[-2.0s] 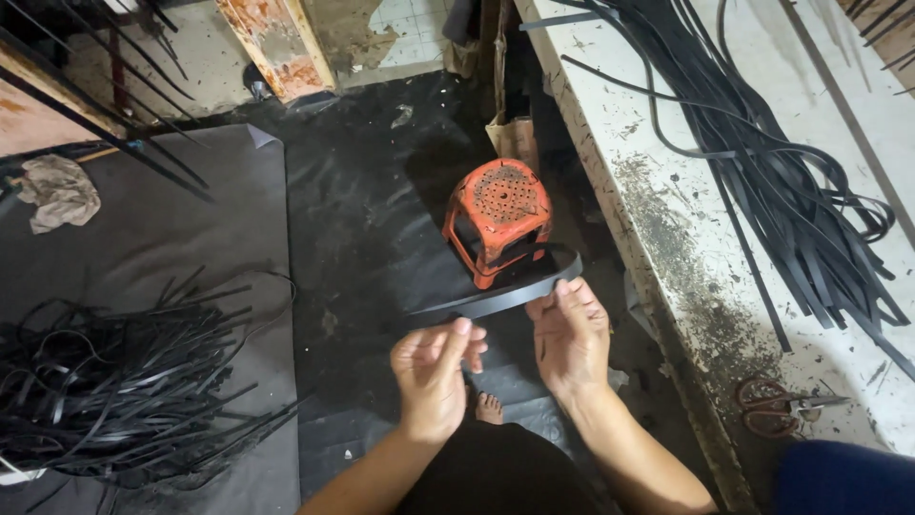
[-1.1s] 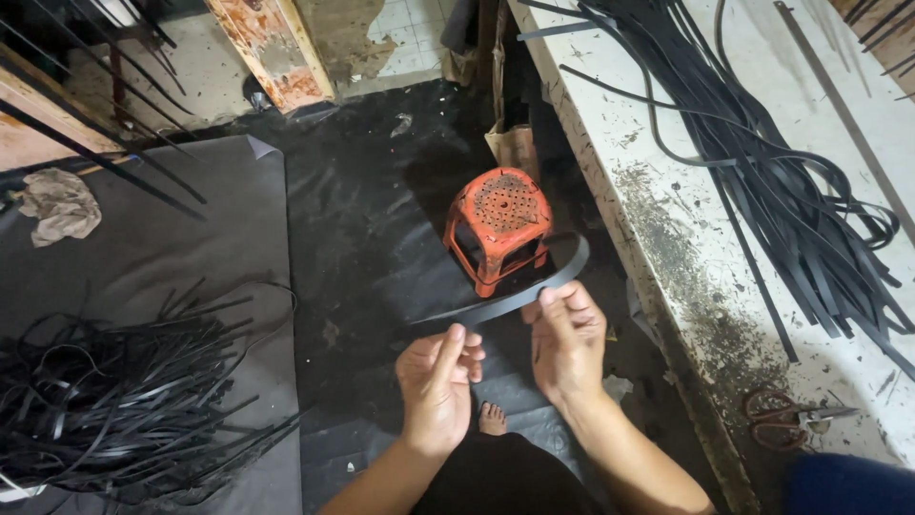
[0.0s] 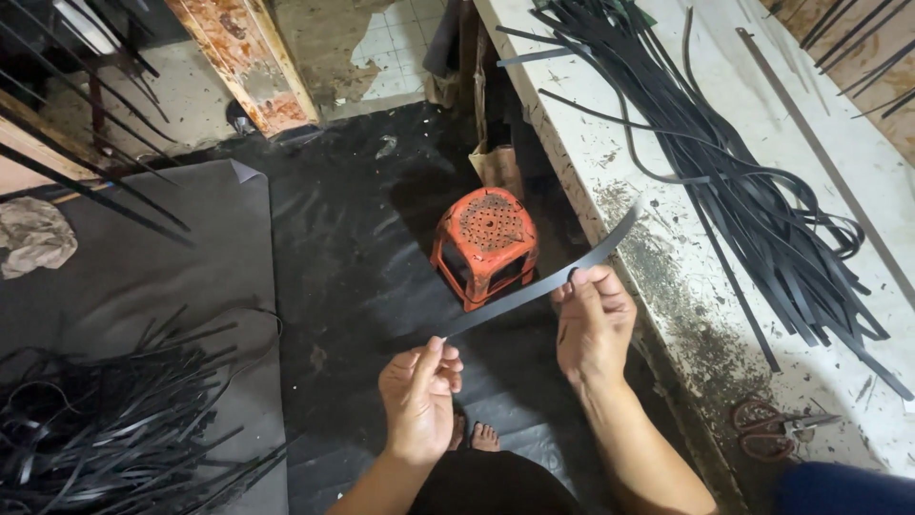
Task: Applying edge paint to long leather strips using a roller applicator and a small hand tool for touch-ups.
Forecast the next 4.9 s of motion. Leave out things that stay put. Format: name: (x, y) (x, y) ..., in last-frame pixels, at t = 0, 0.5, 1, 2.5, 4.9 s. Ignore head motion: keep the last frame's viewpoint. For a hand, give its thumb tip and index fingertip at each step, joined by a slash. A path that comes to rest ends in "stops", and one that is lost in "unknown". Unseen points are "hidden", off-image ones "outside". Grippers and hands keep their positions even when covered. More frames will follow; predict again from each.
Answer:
long black leather strip: (529, 292) (544, 283) (501, 289) outside hidden
left hand: (438, 340)/(441, 354) (424, 341)/(426, 347) (404, 346)/(411, 360) outside unknown
right hand: (579, 276)/(578, 280) (617, 262)/(614, 265) (537, 270)/(542, 286) outside unknown

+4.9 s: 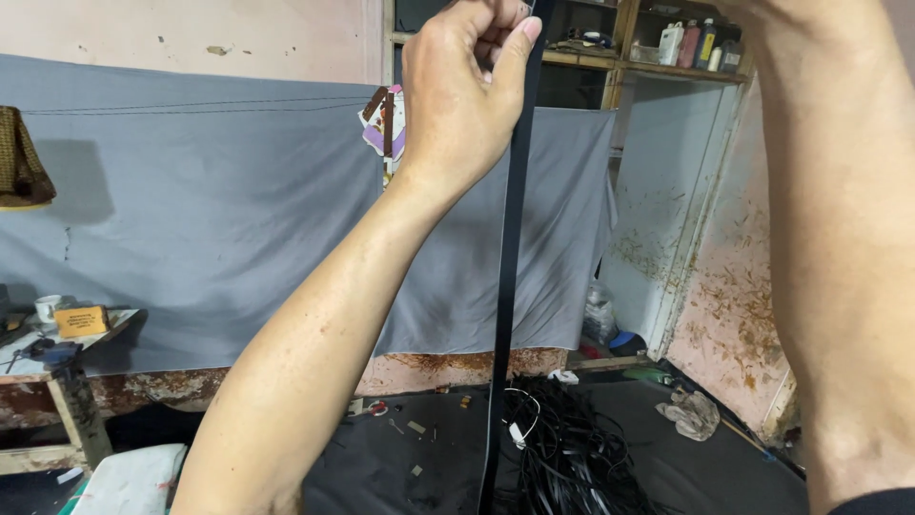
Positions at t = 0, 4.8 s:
long black leather strip: (508, 257) outside
left hand: (531, 24)/(514, 57) outside

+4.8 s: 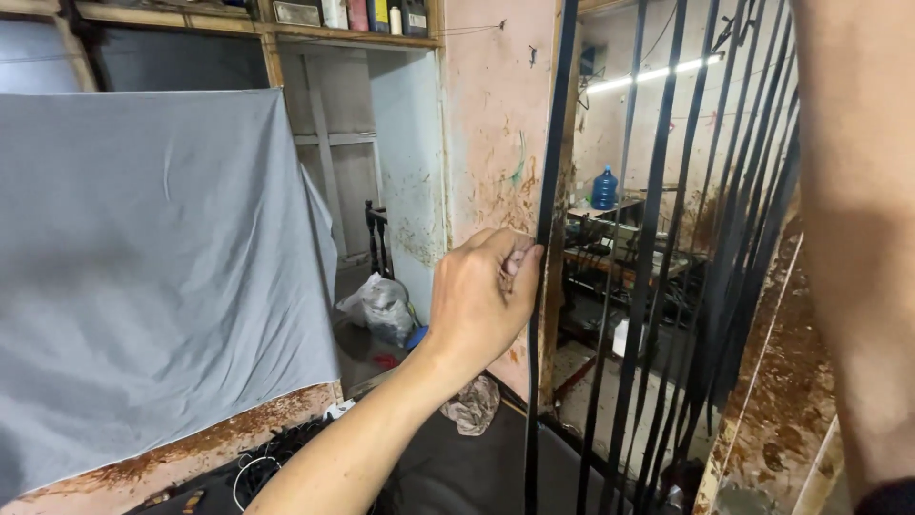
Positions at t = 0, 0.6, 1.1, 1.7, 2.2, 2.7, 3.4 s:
long black leather strip: (542, 250) (554, 242) (562, 247) (573, 308) (573, 308) hidden hidden
left hand: (534, 253)/(533, 260) (539, 254)/(540, 267) (552, 255)/(545, 263) (584, 358)/(560, 314) outside unknown

